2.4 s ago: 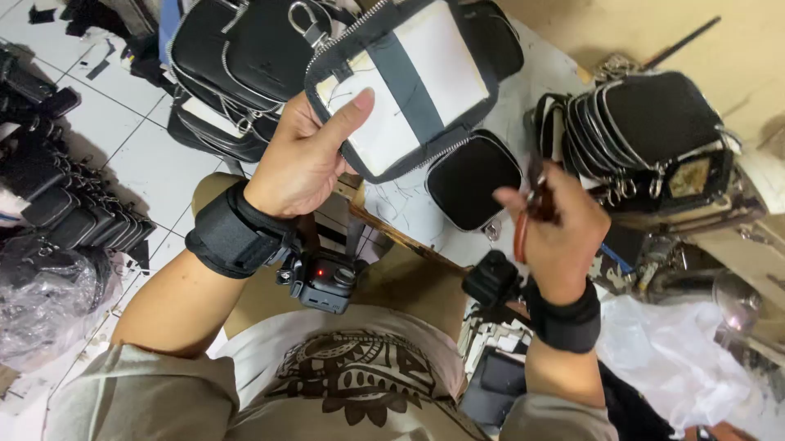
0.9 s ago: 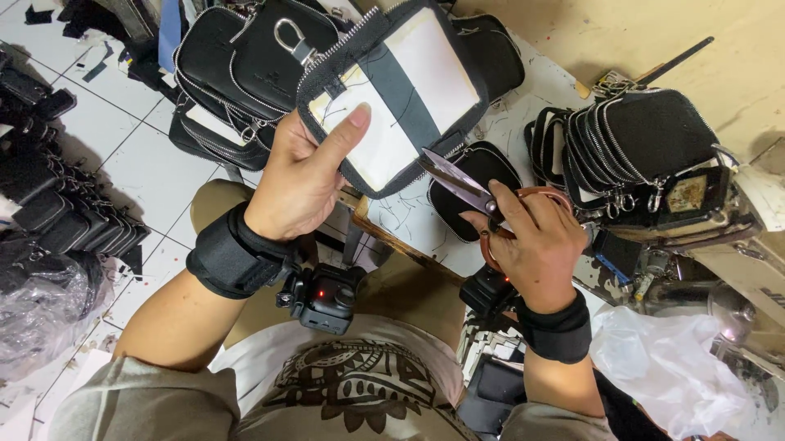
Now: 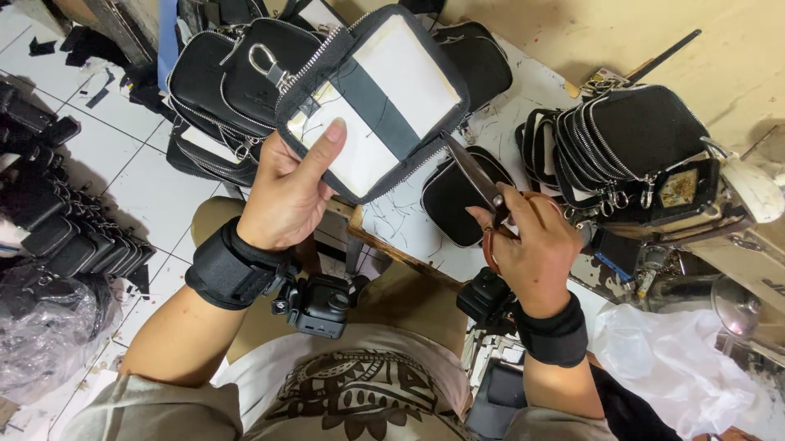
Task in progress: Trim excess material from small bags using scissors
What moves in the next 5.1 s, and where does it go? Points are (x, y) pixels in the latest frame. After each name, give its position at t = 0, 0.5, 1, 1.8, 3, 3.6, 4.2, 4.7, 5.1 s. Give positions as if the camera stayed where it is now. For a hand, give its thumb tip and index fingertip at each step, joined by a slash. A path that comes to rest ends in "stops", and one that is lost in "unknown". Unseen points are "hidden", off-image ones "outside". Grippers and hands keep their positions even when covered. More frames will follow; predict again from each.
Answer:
orange-handled scissors: (495, 200) (458, 204) (484, 198) (450, 198) (467, 198) (593, 225) (645, 181) (637, 147) (623, 135)
black zippered pouch panel with clasp: (372, 103) (365, 97) (355, 92) (366, 97) (357, 103) (480, 160) (466, 190) (445, 209) (445, 209)
black zippered pouch panel with clasp: (476, 67) (476, 67) (476, 67) (476, 67) (476, 67) (476, 67) (476, 67) (459, 76) (505, 32)
left hand: (338, 118)/(351, 100) (339, 122)/(347, 111) (324, 122)/(329, 98) (350, 128)/(344, 106) (367, 141)/(340, 98) (429, 168)/(480, 153) (436, 248)/(471, 199) (398, 132)/(418, 105) (439, 54)/(432, 45)
right hand: (467, 205)/(499, 188) (446, 202)/(460, 184) (459, 203)/(486, 183) (460, 204)/(464, 184) (445, 200)/(469, 182) (560, 209)/(590, 202) (599, 168)/(637, 152) (595, 144)/(631, 119) (581, 139)/(616, 118)

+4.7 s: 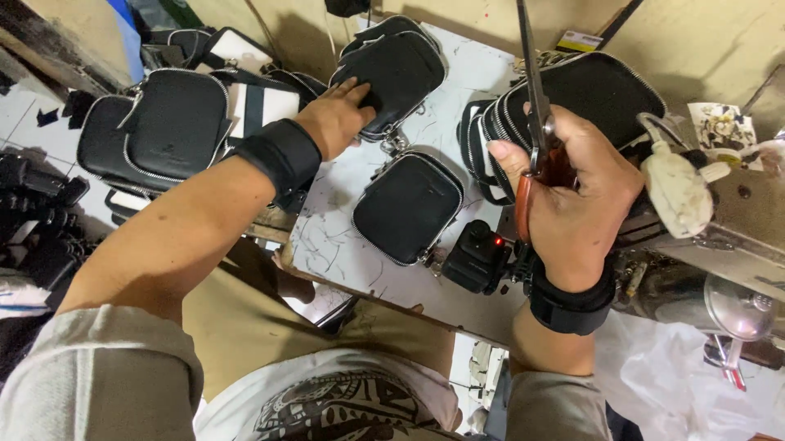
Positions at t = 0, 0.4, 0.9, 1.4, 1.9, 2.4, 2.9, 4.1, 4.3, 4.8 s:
orange-handled scissors: (542, 141) (529, 128) (411, 155) (397, 164) (390, 167) (387, 168) (389, 166) (407, 156) (405, 160) (403, 163)
black zippered pouch panel with clasp: (388, 80) (379, 36) (258, 128) (254, 151) (257, 157) (256, 160) (258, 162) (254, 172) (256, 175) (269, 177)
left hand: (356, 142)/(374, 110) (350, 63)/(339, 57) (207, 110)/(207, 113) (240, 137)/(229, 150) (243, 144)/(231, 157) (249, 147)/(235, 163) (249, 149)/(235, 165) (219, 140)/(218, 143) (224, 139)/(226, 140) (227, 145)/(227, 146)
right hand: (497, 142)/(530, 110) (485, 139)/(517, 110) (384, 171)/(408, 142) (399, 162)/(393, 144) (406, 161)/(390, 144) (401, 163)/(387, 147) (403, 158)/(387, 142) (428, 155)/(410, 139) (422, 161)/(405, 143) (410, 164)/(405, 150)

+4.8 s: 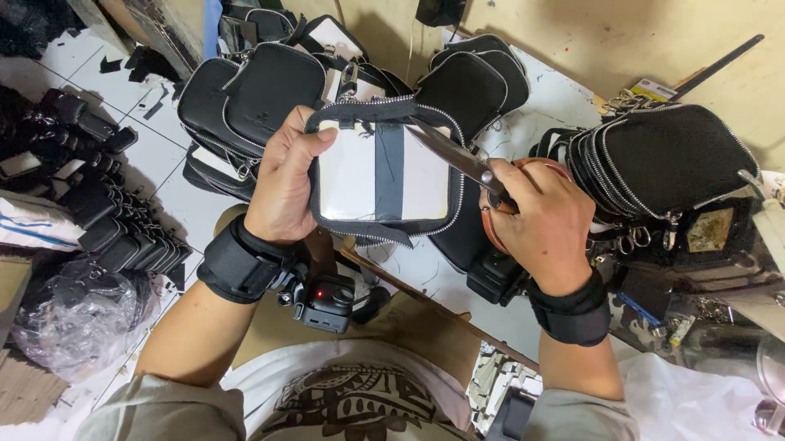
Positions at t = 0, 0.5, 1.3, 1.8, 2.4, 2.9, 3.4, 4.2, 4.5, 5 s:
black zippered pouch panel with clasp: (388, 169) (387, 172) (385, 173) (385, 179) (381, 173) (385, 162) (436, 171) (455, 190) stops
left hand: (328, 131)/(324, 131) (329, 137)/(323, 137) (330, 137)/(319, 141) (330, 139)/(320, 139) (323, 137)/(314, 139) (339, 136)/(323, 139) (403, 155)/(380, 164) (438, 177)/(421, 177) (447, 184)/(430, 184) (447, 186)/(428, 186)
right hand: (492, 179)/(493, 165) (479, 180)/(483, 165) (482, 182)/(483, 167) (477, 177)/(480, 164) (483, 179)/(486, 167) (482, 178)/(481, 165) (464, 182)/(487, 164) (471, 180)/(492, 168) (479, 177)/(493, 165) (473, 178)/(492, 163)

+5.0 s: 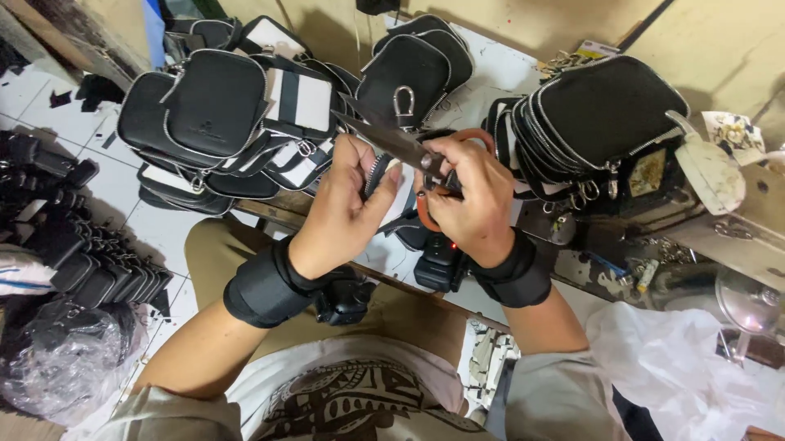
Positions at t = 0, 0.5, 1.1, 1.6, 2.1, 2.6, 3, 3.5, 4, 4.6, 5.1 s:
orange-handled scissors: (427, 162) (442, 144) (456, 145) (433, 161) (425, 161) (427, 168) (425, 169) (454, 143) (442, 149) (449, 141) (450, 144)
black zippered pouch panel with clasp: (399, 178) (369, 156) (357, 136) (262, 74) (259, 78) (276, 91) (277, 92) (264, 85) (266, 77) (267, 76) (277, 86)
left hand: (392, 171)/(372, 173) (332, 138)/(318, 140) (302, 138)/(291, 114) (260, 115)/(241, 77) (255, 115)/(233, 73) (273, 124)/(258, 84) (271, 124)/(258, 83) (262, 123)/(247, 85) (270, 125)/(258, 105) (277, 130)/(268, 118) (285, 145)/(273, 131)
right hand: (418, 160)/(430, 142) (434, 153)/(446, 133) (428, 152)/(451, 134) (412, 175)/(434, 150) (405, 174)/(426, 147) (408, 179)/(424, 149) (406, 181)/(423, 152) (427, 160)/(454, 128) (422, 161)/(442, 131) (422, 154)/(446, 127) (430, 149)/(452, 123)

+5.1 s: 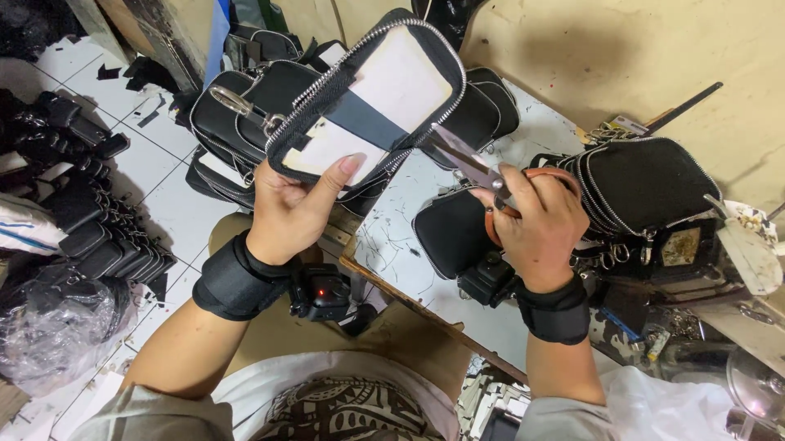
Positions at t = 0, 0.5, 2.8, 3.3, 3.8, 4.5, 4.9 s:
orange-handled scissors: (498, 185) (495, 190) hidden hidden (596, 238) (600, 219) (587, 204)
black zippered pouch panel with clasp: (365, 108) (362, 105) (471, 232) (461, 236) stops
black zippered pouch panel with clasp: (475, 119) (475, 119) (475, 119) (475, 119) (465, 123) (446, 126) (447, 78)
left hand: (355, 161)/(348, 146) (343, 153)/(337, 124) (437, 253)/(478, 239) (469, 213)/(482, 168) (432, 181)/(455, 129) (430, 172)/(442, 129) (419, 75)/(413, 74)

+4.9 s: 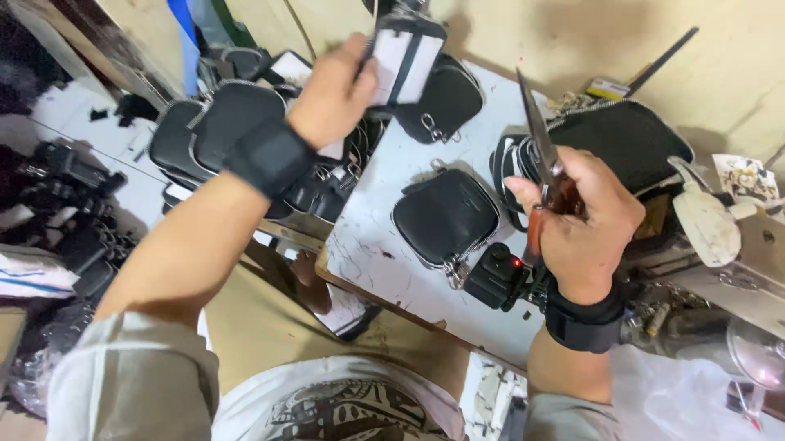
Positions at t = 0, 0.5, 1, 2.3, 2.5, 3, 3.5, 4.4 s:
orange-handled scissors: (549, 174) (472, 173) (470, 171) (450, 181) (433, 187) (433, 183) (438, 185) (454, 168)
black zippered pouch panel with clasp: (401, 64) (374, 150) (351, 167) (336, 171) (342, 172) (349, 183) (350, 184) (306, 119)
left hand: (373, 64)/(368, 64) (314, 138)/(329, 115) (324, 156)/(328, 136) (321, 145)/(321, 137) (328, 141)/(327, 134) (337, 151)/(337, 140) (341, 152)/(341, 144) (309, 147)/(256, 187)
right hand: (510, 177)/(543, 157) (443, 190)/(465, 164) (442, 181)/(467, 153) (433, 179)/(446, 169) (434, 187)/(427, 176) (433, 190)/(428, 174) (437, 194)/(429, 177) (427, 180)/(451, 160)

